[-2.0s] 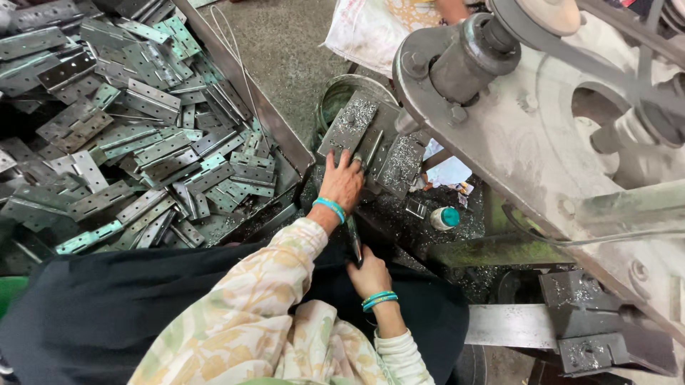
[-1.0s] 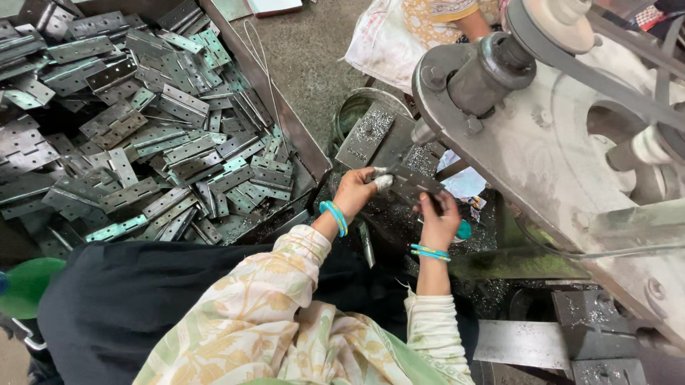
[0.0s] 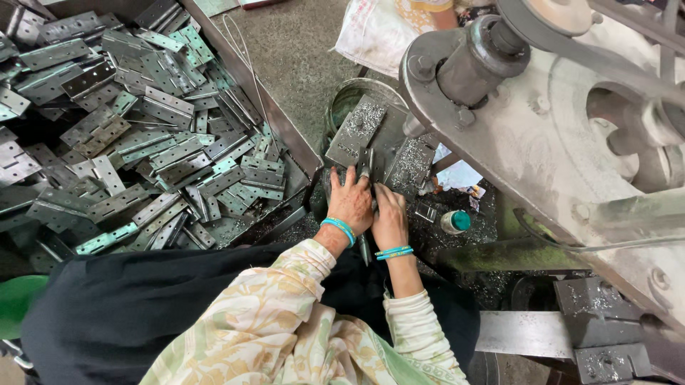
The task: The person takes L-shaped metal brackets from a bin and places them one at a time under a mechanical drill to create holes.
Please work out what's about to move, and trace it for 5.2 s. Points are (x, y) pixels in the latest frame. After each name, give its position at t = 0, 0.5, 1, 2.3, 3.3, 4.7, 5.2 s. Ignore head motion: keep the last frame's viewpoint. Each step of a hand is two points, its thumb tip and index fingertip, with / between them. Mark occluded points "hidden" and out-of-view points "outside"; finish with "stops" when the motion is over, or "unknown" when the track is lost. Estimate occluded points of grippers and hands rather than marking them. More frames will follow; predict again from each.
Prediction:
steel hinge with holes: (370, 169) (378, 149) (379, 145) (385, 139) (389, 127) stops
bent metal lever handle: (364, 247) (361, 233) (363, 228) (358, 238) (364, 231) (360, 226) (361, 226)
left hand: (368, 206)/(366, 188) (374, 171)/(371, 166) (374, 172)/(372, 166) (375, 162)/(377, 152) (377, 156)/(377, 149) (225, 180)/(204, 172) (226, 165)/(187, 168)
right hand: (382, 208)/(377, 182) (355, 267)/(373, 239) (361, 258)/(373, 238) (357, 264)/(370, 244) (361, 255)/(371, 242) (360, 255)/(375, 234) (360, 254)/(373, 234)

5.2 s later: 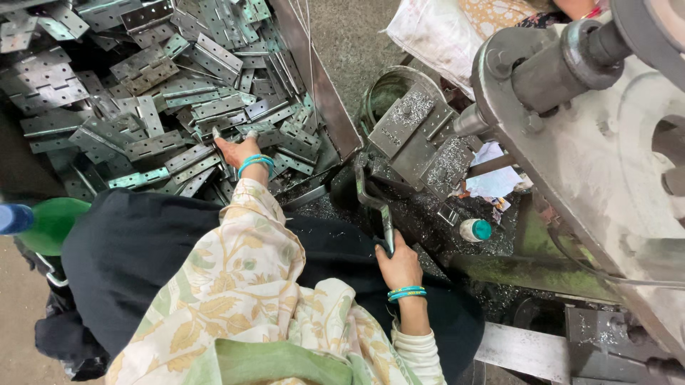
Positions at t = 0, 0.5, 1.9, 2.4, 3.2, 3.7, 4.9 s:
steel hinge with holes: (438, 123) (438, 123) (442, 105) hidden hidden hidden hidden
steel hinge with holes: (248, 137) (413, 150) (423, 135) (433, 128) (437, 122) (413, 160) (417, 159)
bent metal lever handle: (385, 219) (387, 224) (370, 233) (375, 234) (373, 236) (385, 229) (387, 231)
left hand: (256, 135)/(218, 131) (378, 174)/(398, 163) (402, 160)/(407, 150) (413, 147)/(414, 143) (418, 146)/(418, 140) (385, 189)/(388, 179) (395, 162)/(399, 142)
right hand: (377, 247)/(393, 229) (377, 248)/(396, 228) (359, 258)/(379, 239) (366, 254)/(384, 237) (363, 258)/(380, 242) (374, 251)/(389, 238) (416, 187)/(421, 175)

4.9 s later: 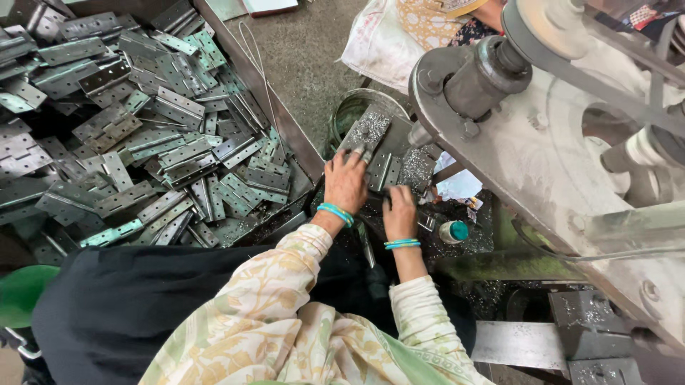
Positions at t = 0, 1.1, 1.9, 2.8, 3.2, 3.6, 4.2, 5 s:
steel hinge with holes: (383, 172) (386, 154) (399, 140) (394, 140) (394, 140) (394, 140) (394, 140) hidden
steel hinge with holes: (236, 195) (236, 195) (236, 195) (236, 195) (244, 184) (253, 173) (265, 157) hidden
left hand: (364, 177)/(365, 158) (375, 174)/(375, 167) (380, 167)/(381, 159) (348, 171)/(344, 153) (242, 187)/(234, 174) (237, 185)/(232, 170) (257, 186)/(264, 163) unknown
right hand: (388, 199)/(391, 186) (352, 271)/(365, 254) (348, 273)/(363, 256) (357, 268)/(368, 250) (356, 262)/(368, 245) (354, 262)/(365, 246) (356, 265)/(367, 253) unknown

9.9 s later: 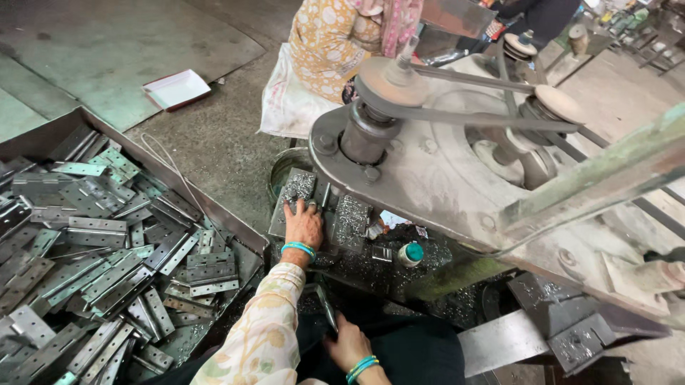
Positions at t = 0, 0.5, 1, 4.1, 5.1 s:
steel hinge with holes: (324, 197) (331, 220) (327, 236) hidden (325, 217)
bent metal lever handle: (324, 303) (334, 290) (334, 303) hidden (331, 295)
left hand: (319, 222)/(318, 214) (318, 264)/(319, 250) (318, 264)/(318, 251) (320, 247)/(324, 227) (322, 242)/(319, 230)
right hand: (326, 339)/(336, 315) (332, 324)/(343, 305) (333, 338)/(346, 312) (343, 300)/(341, 282) (332, 338)/(344, 301)

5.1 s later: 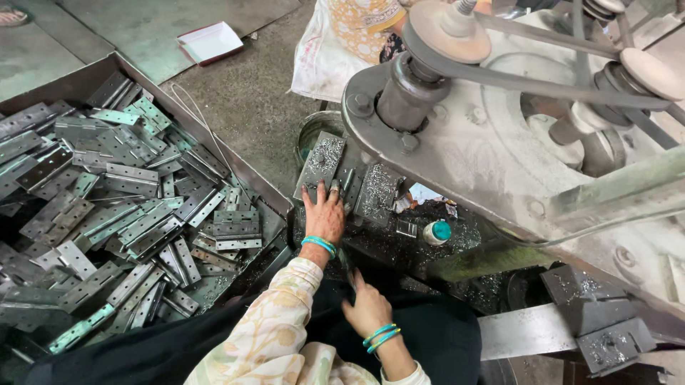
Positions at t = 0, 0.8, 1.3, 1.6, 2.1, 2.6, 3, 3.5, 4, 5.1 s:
steel hinge with holes: (345, 186) (346, 183) (346, 185) (349, 180) (350, 176) (355, 168) (354, 161) stops
bent metal lever handle: (346, 263) (345, 278) (349, 264) (347, 276) (342, 279) (346, 271) (351, 264) (346, 279) (350, 255) (346, 260)
left hand: (340, 211)/(338, 199) (343, 209)/(342, 198) (343, 215)/(342, 204) (343, 212)/(342, 201) (344, 203)/(345, 193) (348, 191)/(347, 185) (347, 189)/(347, 181) (351, 187)/(350, 180) (247, 219)/(237, 207) (241, 212)/(239, 199)
right hand: (345, 304)/(358, 270) (340, 303)/(354, 274) (347, 293)/(359, 268) (341, 304)/(351, 282) (336, 305)/(351, 278) (345, 304)/(356, 277) (349, 289)/(361, 266) (342, 308)/(353, 281) (349, 284)/(361, 259) (348, 289)/(358, 262)

